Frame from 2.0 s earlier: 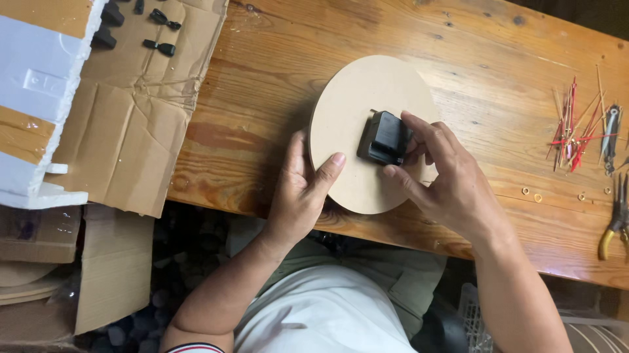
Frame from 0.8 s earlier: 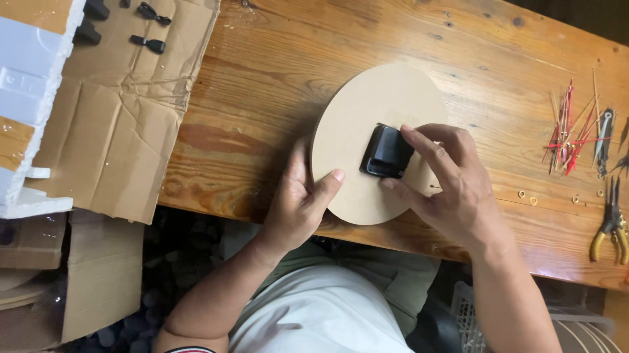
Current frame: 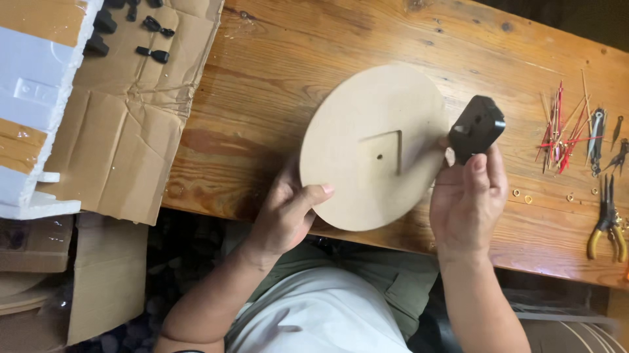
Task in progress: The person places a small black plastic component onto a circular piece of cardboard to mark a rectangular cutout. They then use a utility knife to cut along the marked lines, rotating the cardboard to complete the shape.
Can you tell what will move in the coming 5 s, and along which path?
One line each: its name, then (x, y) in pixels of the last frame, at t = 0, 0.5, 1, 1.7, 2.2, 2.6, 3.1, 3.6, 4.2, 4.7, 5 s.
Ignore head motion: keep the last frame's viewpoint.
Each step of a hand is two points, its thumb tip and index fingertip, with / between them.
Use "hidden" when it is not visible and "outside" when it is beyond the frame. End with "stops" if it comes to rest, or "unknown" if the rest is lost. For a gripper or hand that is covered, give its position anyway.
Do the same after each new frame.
round beige board with square recess: (374, 148) (406, 168) (385, 134) (379, 137) (380, 140) (376, 141) (378, 147) (377, 147) (377, 149) (371, 141) (373, 142)
black plastic clock mechanism: (476, 129) (496, 112) (402, 144) (386, 147) (387, 149) (383, 150) (384, 155) (381, 159) (394, 160) (395, 154) (386, 156)
left hand: (330, 187)/(329, 137) (360, 168)/(373, 147) (337, 170)/(332, 138) (334, 169)/(331, 135) (338, 173)/(341, 145) (333, 174)/(335, 141) (330, 171)/(335, 140) (334, 162)/(348, 143) (326, 161)/(342, 140) (320, 161)/(334, 135) (322, 162)/(336, 142)
right hand: (479, 161)/(476, 125) (480, 160)/(521, 97) (388, 169)/(429, 132) (374, 173)/(411, 131) (368, 180)/(410, 132) (412, 178)/(417, 130) (401, 180)/(396, 140) (403, 170)/(381, 143) (409, 173)/(397, 144) (384, 179)/(420, 136) (373, 180)/(411, 141)

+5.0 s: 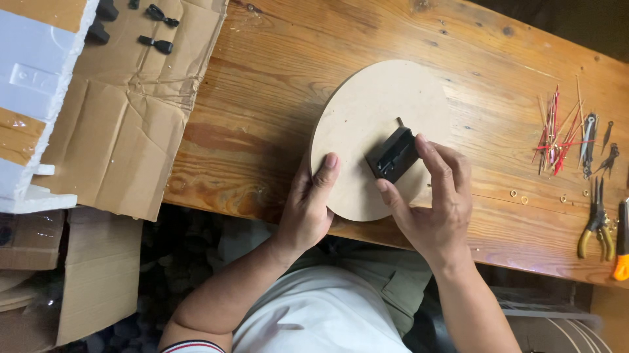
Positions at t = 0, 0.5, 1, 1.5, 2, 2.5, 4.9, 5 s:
black plastic clock mechanism: (395, 155) (393, 154) (397, 158) (397, 158) (399, 158) (399, 156) (508, 137) (508, 137)
orange and black utility knife: (623, 241) (623, 241) (623, 241) (623, 241) (623, 241) (623, 241) outside outside
left hand: (332, 160)/(343, 140) (341, 171)/(353, 136) (347, 185)/(359, 157) (349, 190)/(361, 155) (352, 193)/(363, 156) (352, 179)/(362, 146) unknown
right hand: (381, 179)/(423, 140) (377, 177)/(418, 140) (381, 185)/(420, 143) (383, 181)/(417, 143) (384, 180)/(420, 141) (382, 173)/(422, 139) outside outside/(626, 217)

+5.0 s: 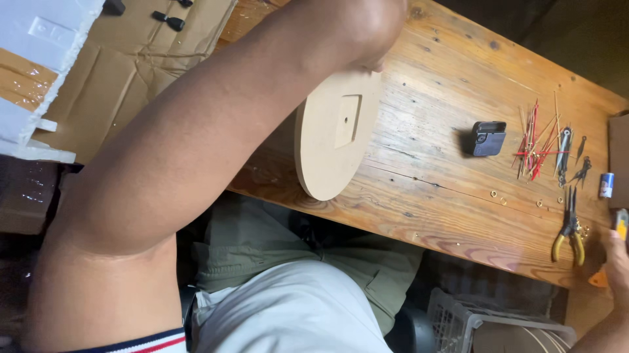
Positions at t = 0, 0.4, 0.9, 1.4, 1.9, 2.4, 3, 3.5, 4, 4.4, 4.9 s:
round beige board with square recess: hidden hidden (388, 125) (400, 115) (429, 119) (442, 132) (445, 137) stops
orange and black utility knife: (614, 245) (500, 199) (438, 142) (437, 143) (448, 163) (456, 162) (455, 167) (452, 169) (445, 175) (443, 173) hidden
right hand: (613, 229)/(597, 231) (476, 179)/(493, 191) (436, 107)/(439, 122) (434, 108)/(435, 124) (437, 148)/(438, 139) (441, 149)/(451, 150) (451, 163)/(446, 150) (445, 160)/(448, 157) (447, 175)/(442, 159) (449, 174)/(445, 161) (457, 167)/(458, 174)

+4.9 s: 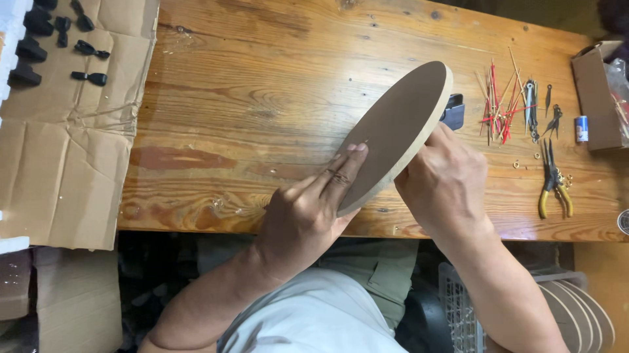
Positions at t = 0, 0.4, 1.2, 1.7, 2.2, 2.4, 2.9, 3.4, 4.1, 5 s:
round beige board with square recess: (394, 137) (394, 138) (392, 140) (373, 147) (325, 137) (321, 136) (340, 134) stops
orange and black utility knife: hidden hidden hidden (403, 183) (355, 177) (356, 161) (368, 164) (362, 159) stops
left hand: (358, 194)/(360, 150) (363, 194)/(361, 149) (354, 192)/(359, 152) (334, 194)/(344, 161) (319, 178)/(310, 140) (304, 185)/(307, 115) (332, 183)/(326, 128) (332, 180)/(329, 127) (330, 181)/(326, 131) (327, 183)/(326, 134)
right hand: (418, 156)/(418, 164) (419, 157)/(417, 171) (400, 159)/(412, 165) (395, 149)/(387, 133) (324, 173)/(349, 147) (357, 163)/(357, 154) (351, 151)/(358, 141) (352, 145)/(359, 151) (349, 149)/(352, 150) (355, 149)/(362, 159)

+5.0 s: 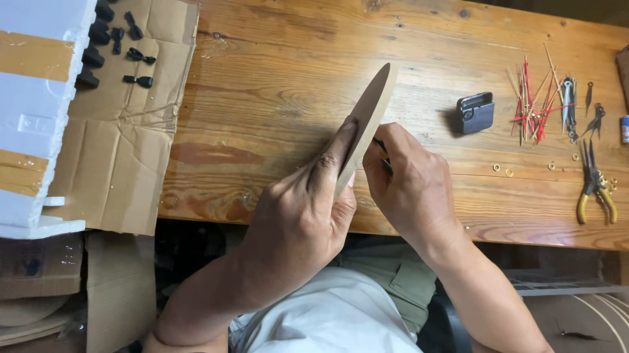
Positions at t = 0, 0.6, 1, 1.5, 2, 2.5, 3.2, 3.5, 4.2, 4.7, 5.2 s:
round beige board with square recess: (365, 128) (355, 131) (355, 130) (352, 130) (359, 133) (348, 137) (353, 121) (349, 126) (353, 128) (352, 132) (347, 130)
orange and black utility knife: (384, 157) (377, 162) (375, 159) (374, 163) (374, 166) (380, 168) (360, 169) (360, 171) (428, 212) (427, 214) (426, 209)
left hand: (350, 175)/(349, 127) (341, 178)/(340, 128) (340, 177)/(341, 130) (342, 177)/(337, 129) (343, 179)/(344, 134) (337, 182)/(333, 136) (338, 178)/(343, 143) (333, 177)/(336, 151) (348, 179)/(345, 154) (345, 180)/(344, 155) (340, 180)/(339, 154)
right hand: (378, 146)/(385, 155) (364, 150)/(369, 142) (367, 149)/(369, 151) (362, 149)/(364, 143) (365, 154)/(364, 148) (359, 163)/(365, 146) (350, 163)/(354, 146) (345, 167)/(353, 155) (355, 165)/(359, 153) (350, 168)/(357, 155) (349, 161)/(356, 148)

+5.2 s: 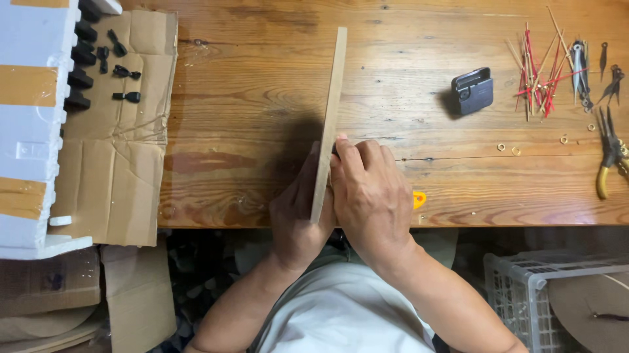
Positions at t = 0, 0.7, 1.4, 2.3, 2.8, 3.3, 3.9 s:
round beige board with square recess: (329, 125) (321, 123) (325, 123) (329, 124) (322, 127) (300, 120) (312, 121)
orange and black utility knife: (418, 199) (413, 196) (342, 128) (346, 123) (369, 166) (372, 187) (366, 147)
left hand: (327, 177)/(322, 150) (327, 180)/(323, 159) (325, 174)/(321, 148) (323, 177)/(318, 150) (327, 178)/(322, 155) (305, 181)/(301, 167) (305, 175)/(298, 155)
right hand: (334, 156)/(340, 142) (335, 154)/(338, 140) (344, 129)/(349, 130) (350, 119)/(357, 123) (351, 128)/(336, 142) (362, 149)/(348, 153) (349, 143)/(344, 132)

